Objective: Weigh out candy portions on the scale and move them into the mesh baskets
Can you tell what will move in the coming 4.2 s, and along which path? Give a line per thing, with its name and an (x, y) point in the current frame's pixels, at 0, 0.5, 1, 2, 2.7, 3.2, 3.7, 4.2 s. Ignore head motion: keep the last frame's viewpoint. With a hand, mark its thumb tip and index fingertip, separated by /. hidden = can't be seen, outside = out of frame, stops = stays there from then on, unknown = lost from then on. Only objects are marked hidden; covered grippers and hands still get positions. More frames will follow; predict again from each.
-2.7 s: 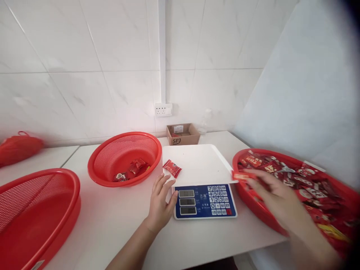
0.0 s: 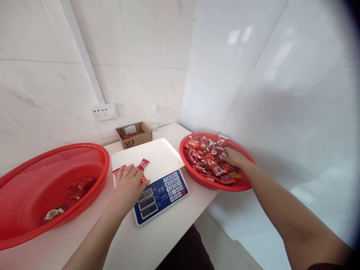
red candy with yellow lettering: (143, 180) (145, 182) (121, 201) (114, 206) (129, 183) (129, 188) stops
red candy packet with white label: hidden hidden hidden (151, 175) (145, 179) stops
left hand: (147, 179)/(145, 178) (146, 180)/(146, 183) (115, 191)/(118, 194) (116, 205)/(115, 204) (127, 183)/(128, 175) (109, 204)/(112, 196) (110, 224)/(112, 214) (109, 229)/(111, 219)
right hand: (221, 158)/(220, 150) (223, 158)/(217, 155) (216, 156)/(216, 156) (146, 169)/(145, 160) (150, 182)/(143, 175) (188, 164)/(186, 158) (219, 164)/(218, 158) (218, 163)/(213, 159)

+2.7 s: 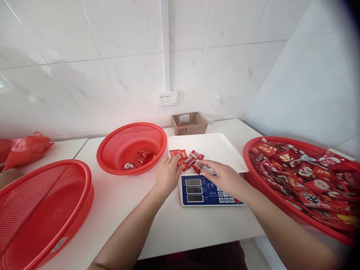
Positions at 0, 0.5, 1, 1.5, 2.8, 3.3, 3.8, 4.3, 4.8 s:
long red candy packet: hidden hidden hidden hidden (233, 167) (190, 156) stops
left hand: (182, 164)/(182, 157) (167, 174)/(169, 169) (166, 189)/(167, 183) (165, 192)/(166, 186) (159, 203)/(163, 197) (159, 204)/(163, 199) (157, 204)/(161, 198) (163, 206)/(167, 201) (177, 188)/(181, 182)
right hand: (204, 171)/(196, 162) (259, 170)/(255, 162) (316, 189)/(312, 179) (310, 186)/(299, 177) (237, 172)/(232, 160) (192, 157)/(185, 151) (247, 182)/(242, 177) (222, 210)/(216, 207) (209, 220)/(203, 218)

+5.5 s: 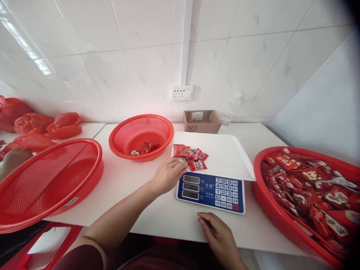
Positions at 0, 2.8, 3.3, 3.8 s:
small red mesh basket: (141, 137) hidden (128, 136) (128, 136)

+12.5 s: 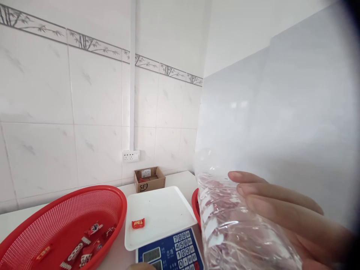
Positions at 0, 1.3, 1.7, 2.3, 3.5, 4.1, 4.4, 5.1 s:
clear plastic bottle: hidden (179, 168) (173, 167) (166, 166) stops
dark red candy packet: hidden hidden hidden hidden hidden hidden (215, 205) (155, 223)

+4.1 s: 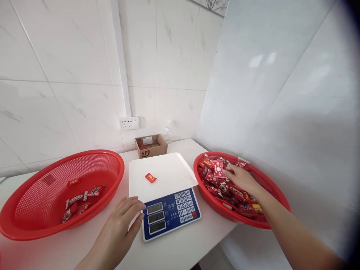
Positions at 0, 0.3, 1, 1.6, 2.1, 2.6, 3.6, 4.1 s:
dark red candy packet: hidden (219, 169) (156, 185) (154, 180) stops
red candy packet with white oval: hidden hidden hidden hidden (190, 173) (167, 181) stops
flat red candy packet: hidden hidden hidden hidden (195, 166) (166, 170) (161, 186) (155, 189)
left hand: (142, 213)/(147, 210) (142, 216)/(149, 213) (159, 193)/(160, 180) (159, 200)/(161, 189) (164, 212)/(167, 200) (154, 212)/(157, 202) (168, 206)/(170, 190) (158, 207)/(160, 194)
right hand: (223, 170)/(224, 174) (216, 163)/(219, 167) (203, 172)/(200, 164) unknown

